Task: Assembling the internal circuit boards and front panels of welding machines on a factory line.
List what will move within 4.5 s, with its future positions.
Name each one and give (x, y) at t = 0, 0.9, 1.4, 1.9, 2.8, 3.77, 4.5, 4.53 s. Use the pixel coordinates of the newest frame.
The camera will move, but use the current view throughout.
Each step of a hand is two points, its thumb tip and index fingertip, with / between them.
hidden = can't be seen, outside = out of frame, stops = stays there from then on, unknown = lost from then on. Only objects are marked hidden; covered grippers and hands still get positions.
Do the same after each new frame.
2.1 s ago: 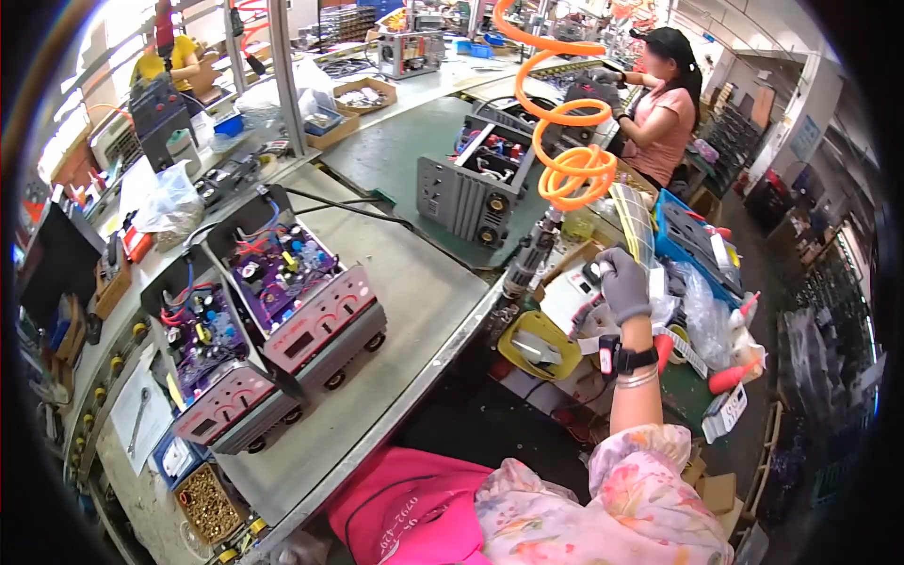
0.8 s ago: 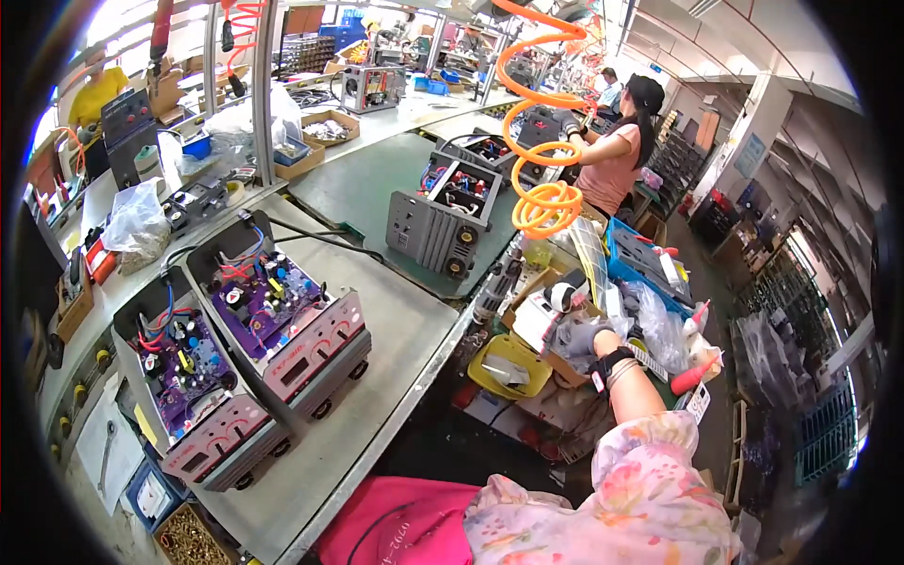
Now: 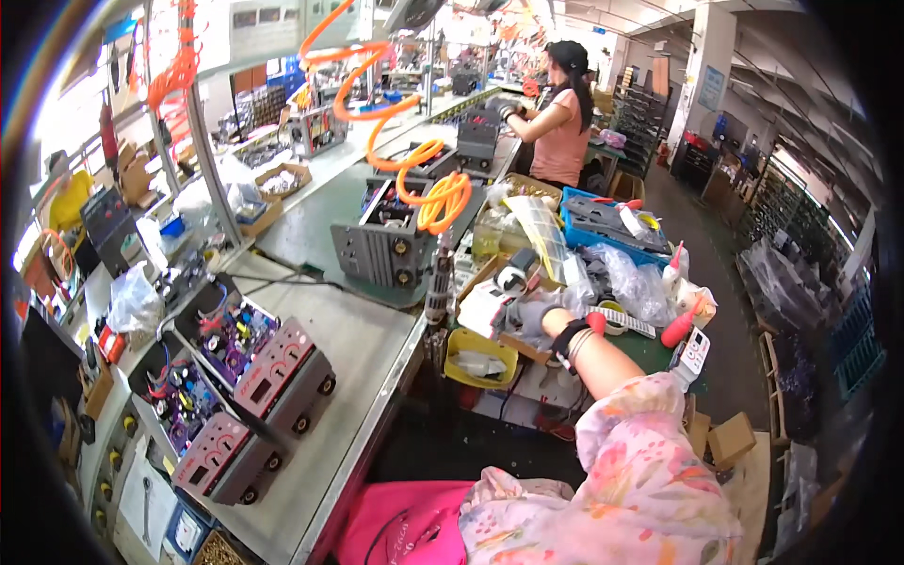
clear plastic bag of knobs: (530, 316) (515, 291) (536, 301) (535, 302) (545, 307) (542, 329) (534, 323) (538, 320)
left hand: outside outside outside (352, 550)/(344, 545) (389, 528)/(373, 516) (459, 362)/(479, 362) (462, 405)/(475, 405) (462, 409)/(476, 409)
right hand: (520, 335)/(513, 325) (469, 279)/(471, 278) (480, 323)/(472, 313) (491, 322)/(485, 317) (519, 323)/(519, 311) (549, 319)/(545, 309) (527, 314)/(530, 297) (530, 317)/(533, 301)

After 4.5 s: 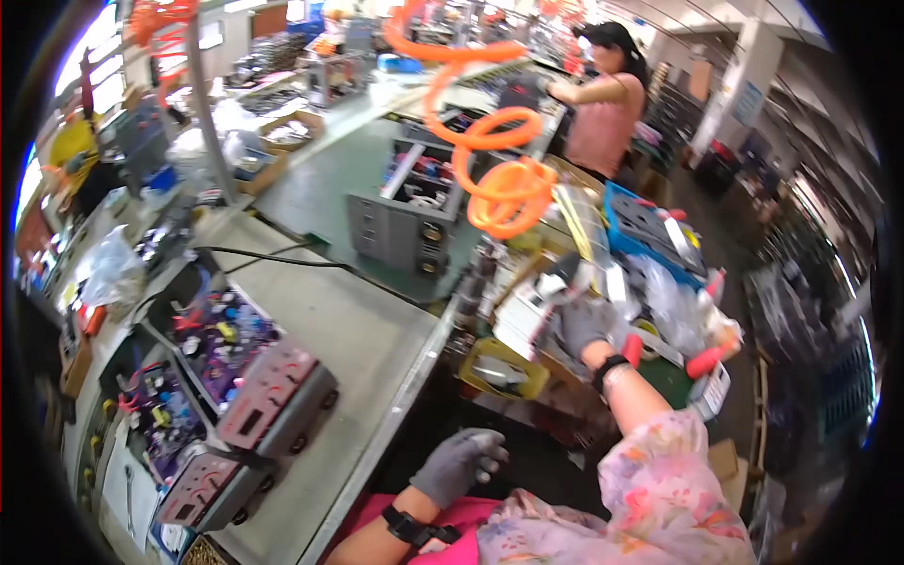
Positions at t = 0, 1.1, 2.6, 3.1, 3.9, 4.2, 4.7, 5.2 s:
black and orange knob: hidden hidden hidden (387, 373) (314, 376) (312, 378) stops
clear plastic bag of knobs: (568, 328) (556, 337) (587, 331) (580, 345) stops
left hand: (486, 436)/(499, 434) (481, 434)/(494, 432) (438, 429)/(464, 433) (312, 466)/(337, 474) (292, 477)/(323, 481) (291, 478)/(327, 480) (311, 482)/(336, 473) (345, 487)/(359, 477)
right hand: (560, 324)/(566, 306) (556, 326)/(558, 314) (592, 318)/(589, 307) (379, 377)/(368, 361) (316, 376)/(298, 363) (316, 378)/(300, 365) (307, 377)/(293, 368) (358, 506)/(319, 489)

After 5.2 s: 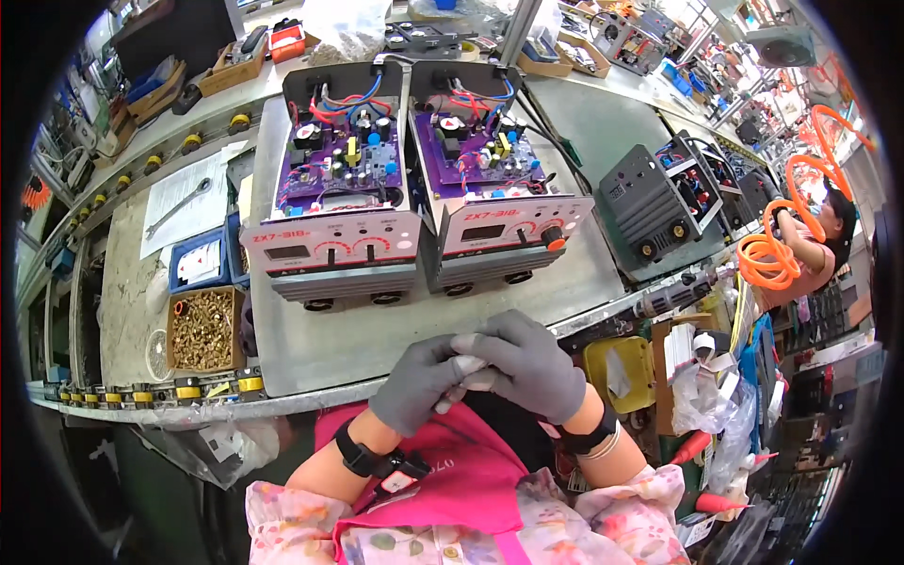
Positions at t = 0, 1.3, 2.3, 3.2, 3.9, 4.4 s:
black and orange knob: hidden (412, 350) (411, 357) (418, 362) (422, 365) (432, 353)
left hand: (479, 357)/(483, 357) (402, 311)/(434, 324) (406, 317)/(438, 331) (412, 327)/(441, 339) (405, 323)/(443, 334) (386, 329)/(426, 333)
right hand: (467, 383)/(459, 341) (533, 251)/(529, 230) (522, 251)/(522, 235) (518, 252)/(523, 240) (487, 316)/(492, 277) (421, 372)/(411, 325)

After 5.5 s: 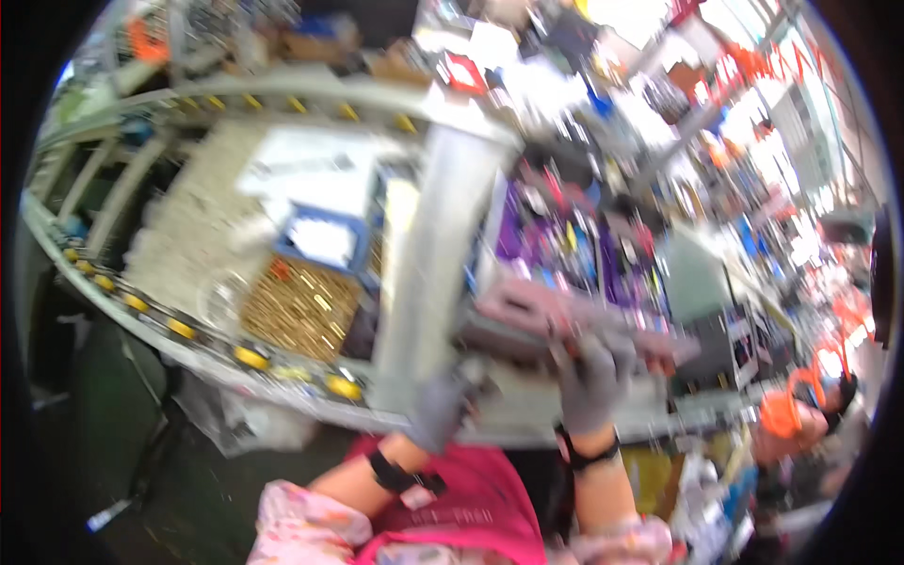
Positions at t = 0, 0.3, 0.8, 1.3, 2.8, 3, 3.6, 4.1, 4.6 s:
black and orange knob: hidden hidden (494, 421) (577, 396) (552, 342) stops
left hand: (474, 371)/(481, 372) (481, 373)/(494, 372) (487, 369)/(507, 371) (474, 371)/(495, 362) (509, 380)/(516, 360) (510, 380)/(519, 359) (512, 382)/(520, 359) (508, 385)/(511, 359) (497, 386)/(505, 353)
right hand: (555, 348)/(576, 333) (554, 353)/(573, 341) (497, 431)/(500, 409) (559, 395)/(569, 377) (551, 341)/(554, 325) (549, 337)/(553, 327) (547, 334)/(552, 320) (553, 340)/(596, 296) (566, 348)/(594, 300)

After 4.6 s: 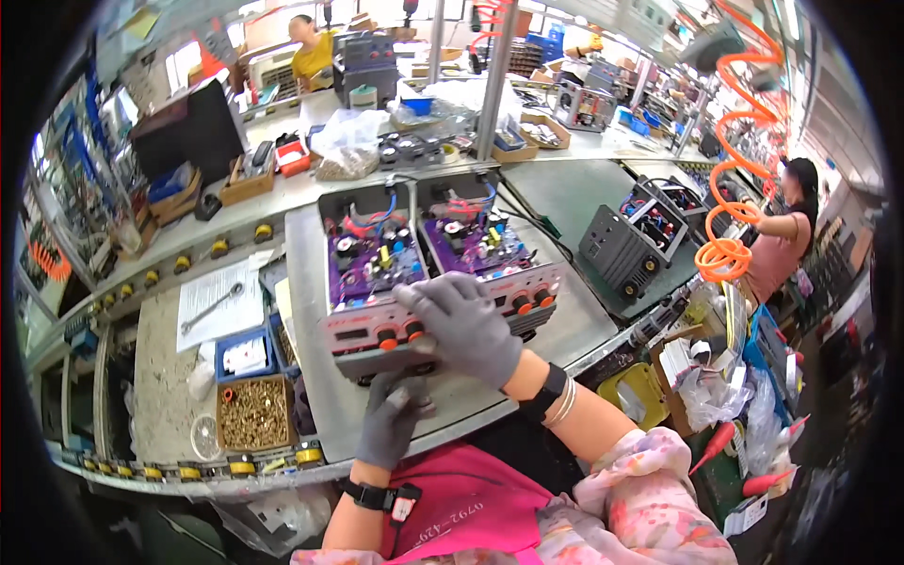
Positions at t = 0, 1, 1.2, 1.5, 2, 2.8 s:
black power cables: (537, 226) (535, 242) (542, 249) (559, 326) (602, 355) (483, 338)
left hand: (402, 397)/(401, 366) (432, 404)/(424, 382) (430, 413)/(425, 391) (468, 439)/(466, 416) (569, 419)/(567, 378) (441, 270)/(449, 265)
right hand: (418, 340)/(405, 291) (527, 252)/(531, 260) (548, 260)/(533, 267) (552, 334)/(549, 330) (614, 291)/(604, 284) (516, 343)/(505, 338)

